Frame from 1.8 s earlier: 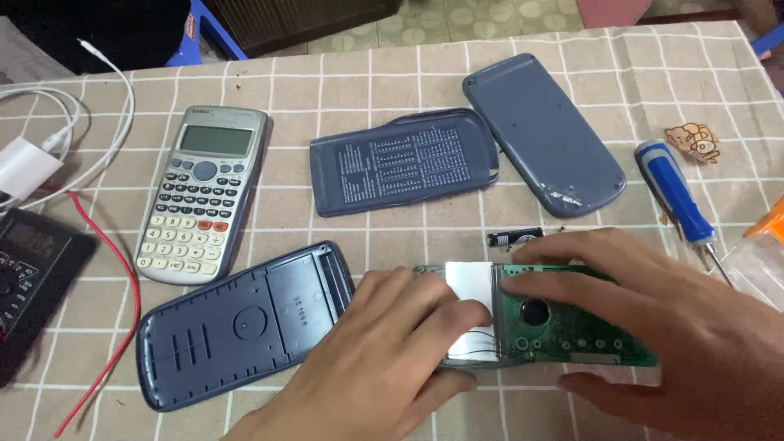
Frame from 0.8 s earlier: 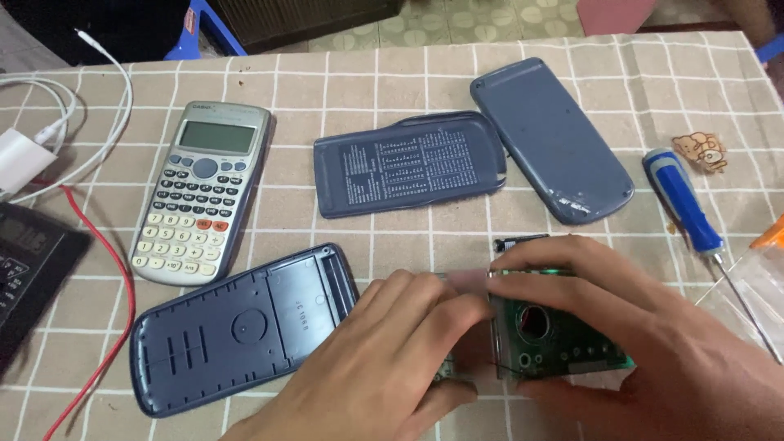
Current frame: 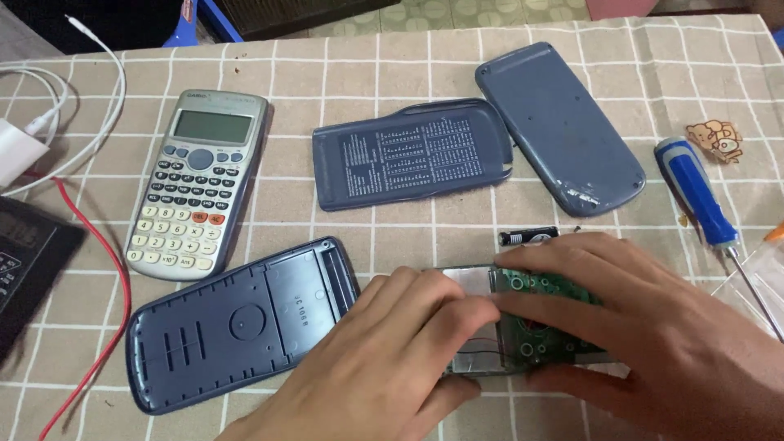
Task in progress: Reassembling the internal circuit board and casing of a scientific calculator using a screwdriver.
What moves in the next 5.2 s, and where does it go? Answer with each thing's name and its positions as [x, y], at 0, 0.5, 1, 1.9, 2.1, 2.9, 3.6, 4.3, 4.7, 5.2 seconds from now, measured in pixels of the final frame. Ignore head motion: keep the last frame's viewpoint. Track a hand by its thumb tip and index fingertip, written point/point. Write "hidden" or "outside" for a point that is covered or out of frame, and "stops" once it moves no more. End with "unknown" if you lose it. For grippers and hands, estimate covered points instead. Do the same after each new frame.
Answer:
opened calculator body with green circuit board: [521, 318] [520, 319] [520, 321] [519, 327] [520, 326] [521, 316] [530, 309] [529, 305] [525, 304] [517, 291]
left hand: [471, 396]/[485, 322] [469, 371]/[480, 323] [488, 391]/[500, 284] [486, 398]/[475, 269] [489, 394]/[478, 265] [476, 392]/[465, 244] [493, 378]/[481, 262] [488, 360]/[499, 286] [475, 362]/[524, 284] [464, 345]/[502, 281]
right hand: [528, 381]/[487, 297] [542, 389]/[496, 295] [536, 387]/[493, 277] [553, 380]/[515, 266] [555, 378]/[511, 269] [565, 368]/[534, 239] [589, 291]/[565, 246] [583, 287]/[567, 240] [582, 286]/[563, 237] [620, 247]/[571, 221]

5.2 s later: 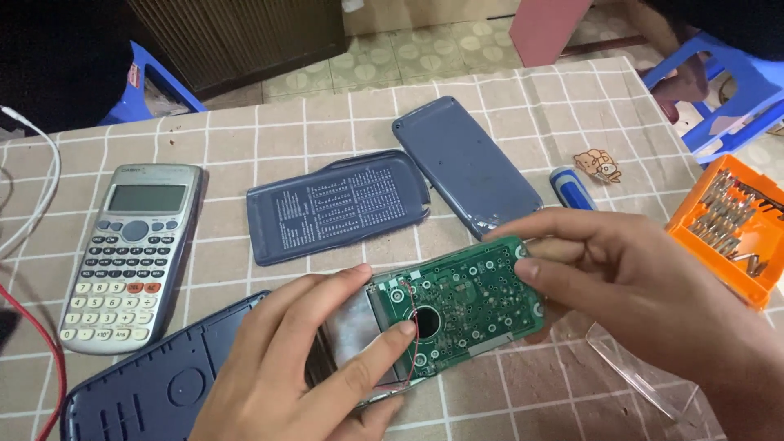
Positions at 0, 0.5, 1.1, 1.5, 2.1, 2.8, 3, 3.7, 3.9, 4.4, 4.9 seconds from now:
opened calculator body with green circuit board: [435, 321] [431, 322] [431, 336] [428, 338] [427, 337] [433, 349] [436, 351] [434, 348] [434, 348] [448, 353] [442, 351]
left hand: [387, 379]/[409, 315] [389, 383]/[406, 327] [401, 387]/[396, 328] [401, 395]/[408, 320] [406, 397]/[397, 321] [405, 405]/[415, 331] [403, 364]/[387, 293] [404, 400]/[412, 311] [403, 389]/[393, 298] [345, 379]/[377, 287] [405, 431]/[345, 404]
right hand: [521, 269]/[483, 250] [500, 294]/[479, 213] [475, 377]/[435, 306] [477, 389]/[434, 310] [469, 362]/[450, 330] [485, 397]/[450, 329] [486, 403]/[454, 342] [484, 403]/[451, 328] [484, 399]/[449, 329] [521, 422]/[487, 353] [508, 422]/[485, 340]

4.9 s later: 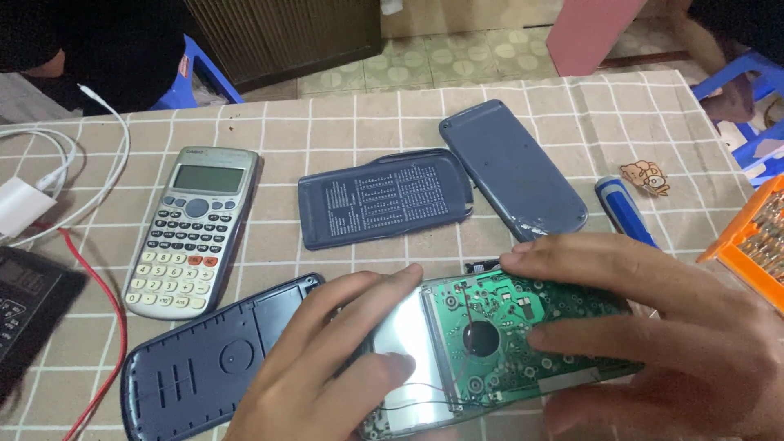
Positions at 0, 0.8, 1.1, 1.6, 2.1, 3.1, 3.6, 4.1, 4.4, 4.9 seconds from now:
opened calculator body with green circuit board: [492, 345] [475, 351] [475, 349] [470, 358] [476, 361] [474, 363] [471, 361] [459, 345] stops
left hand: [461, 416]/[397, 387] [447, 424]/[442, 353] [453, 424]/[435, 342] [447, 425]/[438, 353] [454, 413]/[458, 352] [441, 399]/[462, 356] [439, 411]/[455, 349] [429, 393]/[436, 330] [451, 395]/[434, 319] [438, 397]/[440, 307]
right hand: [553, 421]/[534, 339] [519, 397]/[490, 332] [519, 391]/[490, 328] [529, 383]/[499, 328] [520, 336]/[503, 305] [529, 339]/[502, 311] [530, 329]/[502, 302] [519, 384]/[481, 309] [518, 370]/[479, 304] [509, 380]/[472, 295]

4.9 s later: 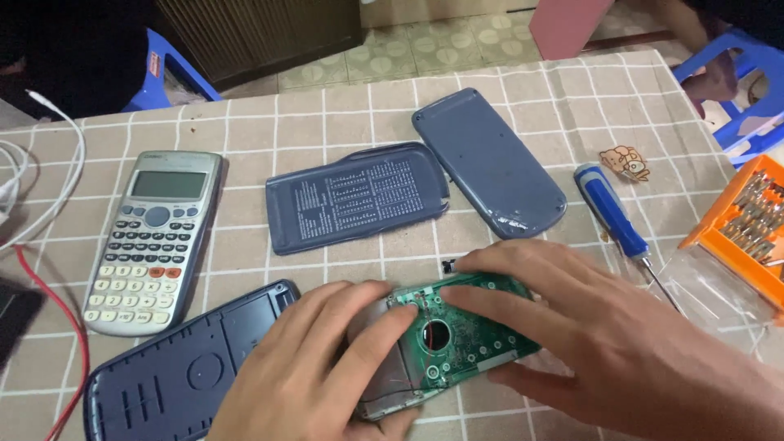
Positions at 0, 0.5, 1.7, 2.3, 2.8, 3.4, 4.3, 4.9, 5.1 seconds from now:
opened calculator body with green circuit board: [440, 342] [443, 349] [455, 342] [445, 354] [479, 351] hidden hidden hidden hidden
dark blue calculator back casing: [197, 371] [197, 371] [278, 339] [240, 368] [362, 370] [437, 344] [446, 351] [454, 351] [454, 357]
left hand: [415, 400]/[413, 307] [413, 402]/[405, 349] [325, 407]/[302, 274] [294, 421]/[308, 286] outside/[270, 278] [313, 420]/[355, 325] [291, 339]/[354, 318] outside/[383, 335] outside/[381, 337]
right hand: [489, 377]/[447, 292] [484, 386]/[446, 334] [485, 395]/[441, 332] [469, 407]/[429, 344] [490, 317]/[443, 293] [486, 398]/[446, 307] [508, 387]/[453, 318] [519, 383]/[457, 326] [519, 394]/[458, 333]

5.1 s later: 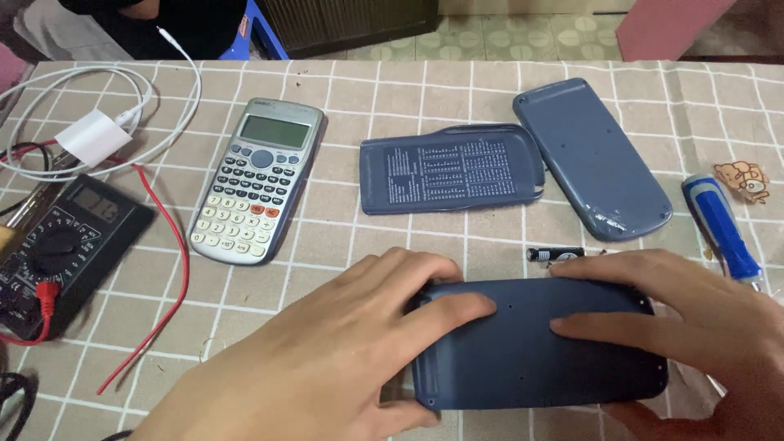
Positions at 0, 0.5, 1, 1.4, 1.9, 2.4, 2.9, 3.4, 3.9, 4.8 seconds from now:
dark blue calculator back casing: [539, 344] [536, 344] [529, 342] [525, 347] [526, 351] [522, 342] [524, 350] [538, 352] [551, 312] [519, 322]
left hand: [429, 425]/[482, 306] [438, 416]/[478, 314] [456, 425]/[474, 314] [448, 419]/[473, 319] [487, 405]/[483, 294] [480, 366]/[481, 278] [476, 340]/[495, 292] [503, 365]/[489, 338] [470, 321]/[469, 271] [447, 290]/[452, 268]
right hand: [599, 396]/[545, 321] [595, 387]/[545, 320] [592, 387]/[541, 316] [593, 401]/[543, 327] [588, 404]/[544, 343] [556, 352]/[538, 287] [549, 366]/[526, 316] [556, 375]/[549, 343] [575, 336]/[578, 302] [550, 355]/[539, 330]

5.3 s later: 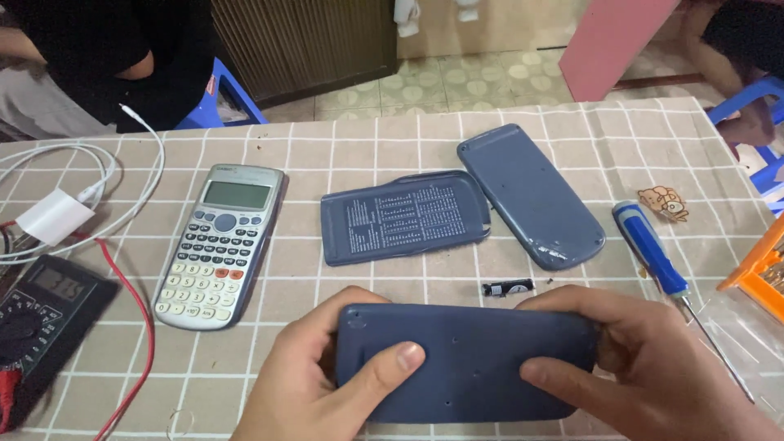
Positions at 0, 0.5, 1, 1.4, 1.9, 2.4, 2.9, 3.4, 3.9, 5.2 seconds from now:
dark blue calculator back casing: [466, 365] [471, 369] [452, 358] [451, 373] [452, 393] [458, 394] [461, 401] [456, 415] [442, 423] [379, 264]
black AAA battery: [507, 288] [507, 288] [507, 288] [507, 288] [507, 288] [507, 288] [507, 288] [507, 288] [507, 288] [528, 297]
left hand: [416, 342]/[404, 332] [417, 353]/[394, 351] [416, 357]/[376, 358] [414, 389]/[413, 329] [417, 373]/[434, 338] outside/[439, 346] [408, 440]/[418, 359] [382, 397]/[385, 374] [393, 397]/[386, 375] [336, 288]/[307, 222]
right hand: [524, 364]/[511, 321] [516, 392]/[504, 334] [522, 375]/[506, 328] [496, 390]/[476, 321] [490, 421]/[468, 331] outside/[445, 356] outside/[453, 389] outside/[446, 389] outside/[440, 390] [526, 318]/[508, 282]

